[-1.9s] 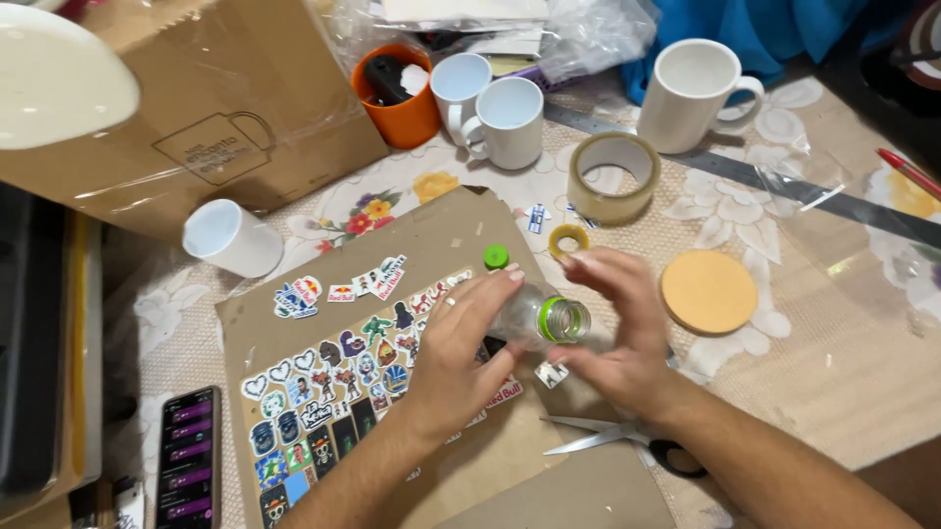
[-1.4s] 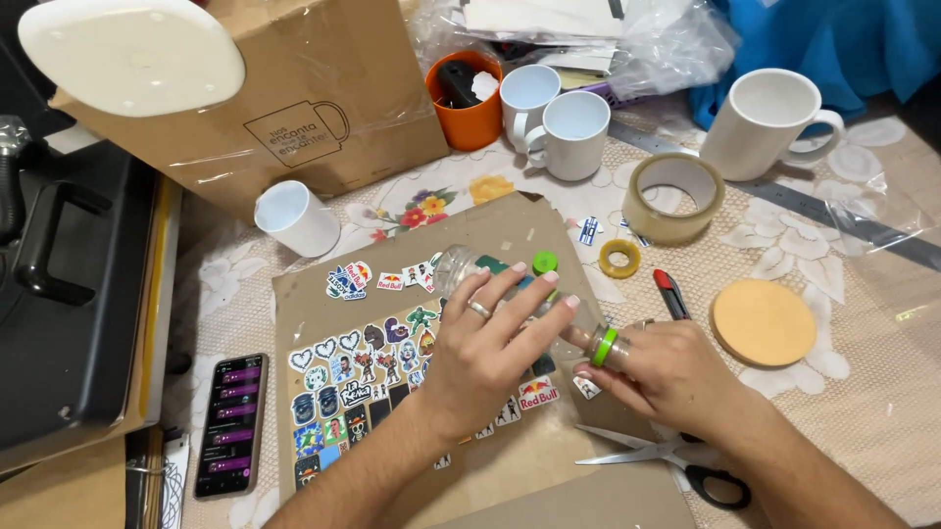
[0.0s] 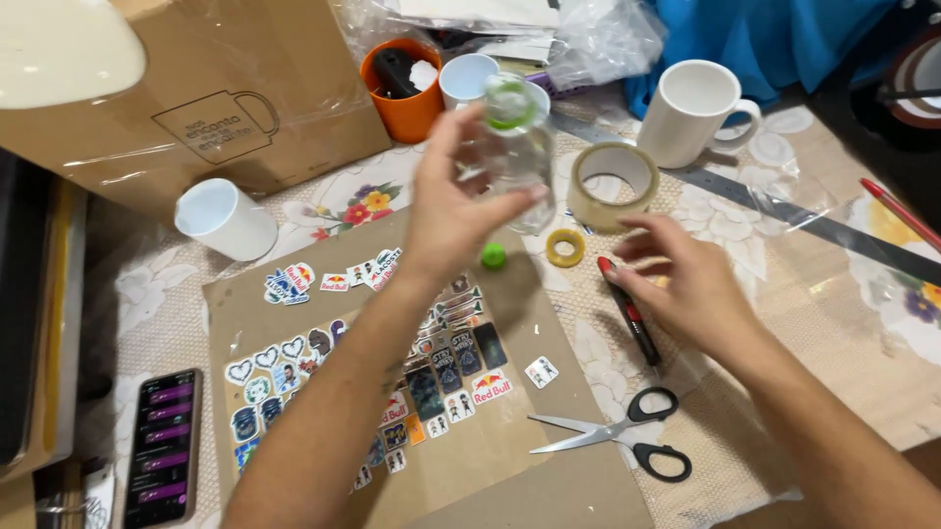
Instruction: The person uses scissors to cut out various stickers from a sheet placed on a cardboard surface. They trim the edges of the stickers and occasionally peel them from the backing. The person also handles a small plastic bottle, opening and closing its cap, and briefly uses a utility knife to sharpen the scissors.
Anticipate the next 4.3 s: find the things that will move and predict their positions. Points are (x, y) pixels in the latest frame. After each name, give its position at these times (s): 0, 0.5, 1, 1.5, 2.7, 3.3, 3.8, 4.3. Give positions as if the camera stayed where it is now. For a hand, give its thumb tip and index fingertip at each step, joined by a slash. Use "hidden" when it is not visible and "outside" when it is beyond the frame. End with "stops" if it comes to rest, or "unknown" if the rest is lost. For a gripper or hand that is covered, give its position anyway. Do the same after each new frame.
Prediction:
clear plastic bottle: (518, 165) (384, 225) (478, 220) (557, 247) (714, 212) (724, 199) (717, 209) (717, 209)
green bottle cap: (494, 256) (493, 257) (538, 189) (606, 183) (783, 160) (764, 154) (768, 155) hidden
black-handled scissors: (613, 432) (613, 432) (613, 432) (613, 432) (613, 432) (619, 442) (554, 412) (404, 468)
left hand: (548, 198)/(506, 113) (404, 260)/(350, 191) (482, 258)/(453, 175) (568, 288)/(555, 206) (751, 241)/(728, 160) (755, 231)/(727, 144) (405, 438)/(436, 357) (414, 465)/(431, 446)
right hand: (613, 278)/(620, 222) (499, 270)/(470, 232) (531, 199)/(536, 155) (612, 218)/(623, 141) (715, 154)/(847, 80) (657, 445)/(614, 408) (600, 433)/(597, 374) (461, 490)/(445, 431)

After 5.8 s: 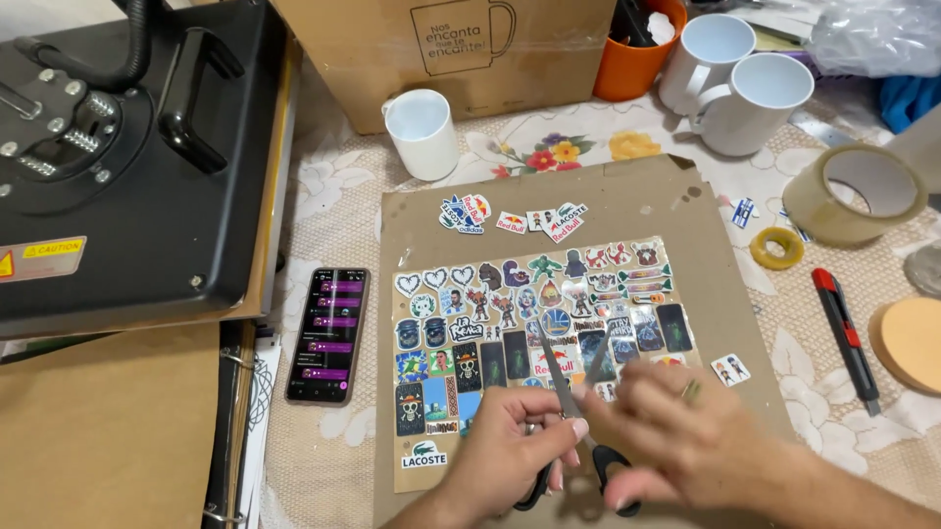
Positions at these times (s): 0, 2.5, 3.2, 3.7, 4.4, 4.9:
black-handled scissors: (578, 423) (575, 404) (574, 405) (571, 403) (574, 408) (575, 411)
red and black utility knife: (845, 338) (798, 329) (685, 306) (687, 333) (707, 329) (697, 338)
left hand: (585, 423)/(585, 442) (574, 392)/(554, 391) (569, 398)/(576, 414) (568, 400)/(572, 411) stops
right hand: (607, 488)/(590, 380) (823, 343)/(829, 341) (630, 350)/(651, 312) (606, 374)/(611, 367) (610, 365)/(619, 364) (602, 378)/(611, 377)

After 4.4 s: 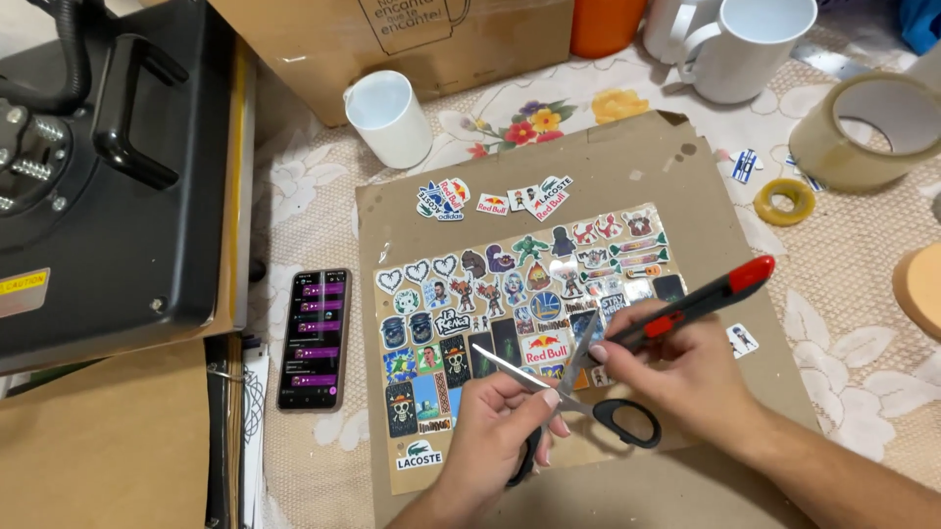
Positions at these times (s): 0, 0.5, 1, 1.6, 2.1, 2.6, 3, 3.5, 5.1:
black-handled scissors: (562, 398) (562, 401) (561, 399) (561, 401) (560, 402) (561, 403) (561, 401) (562, 410) (581, 376)
red and black utility knife: (687, 309) (673, 320) (667, 329) (669, 338) (685, 323) (689, 317) (685, 322) (702, 307) hidden
left hand: (555, 392)/(564, 395) (555, 396)/(564, 396) (555, 395)/(564, 397) (556, 398)/(564, 396) (552, 396)/(562, 395) (554, 397)/(565, 397) (555, 397)/(565, 398) (556, 401)/(566, 406) (572, 384)/(576, 376)
right hand: (597, 349)/(607, 347) (588, 365)/(598, 363) (582, 376)/(595, 373) (585, 384)/(592, 370) (593, 368)/(602, 354) (595, 357)/(606, 347) (594, 362)/(605, 351) (607, 344)/(619, 333) unknown

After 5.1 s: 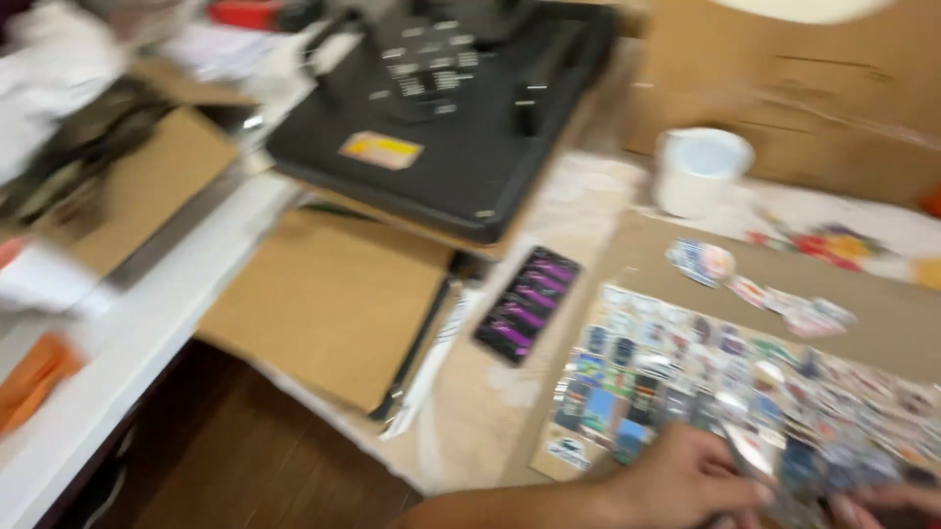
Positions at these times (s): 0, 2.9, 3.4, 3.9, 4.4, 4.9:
black-handled scissors: (779, 492) hidden outside outside outside outside
orange cloth: (35, 379) hidden hidden hidden outside outside

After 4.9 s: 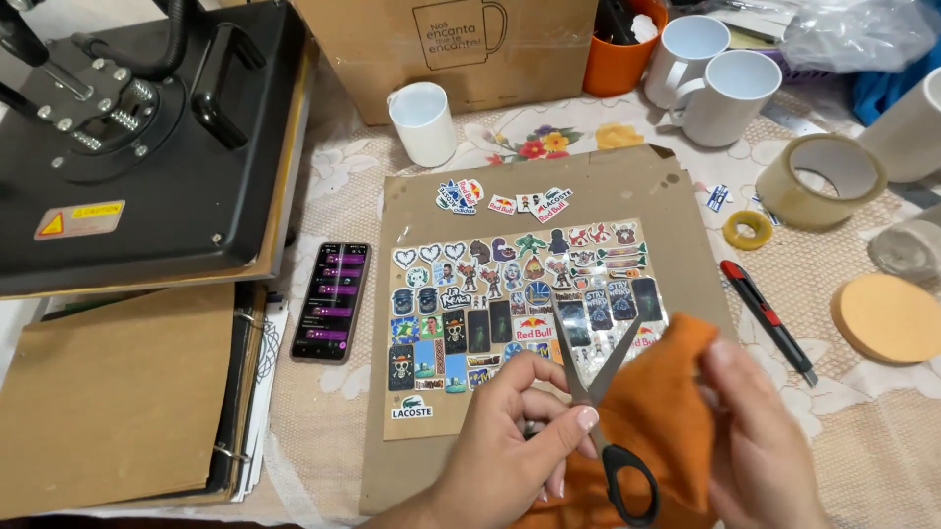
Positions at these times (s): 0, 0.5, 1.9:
black-handled scissors: (587, 408) (560, 401) (561, 410)
orange cloth: (654, 426) (590, 437) (591, 420)
left hand: (589, 409)/(570, 403) (559, 397)/(558, 380) (562, 405)/(553, 402)
right hand: (707, 357)/(680, 338) (614, 380)/(610, 376) (582, 373)/(564, 356)

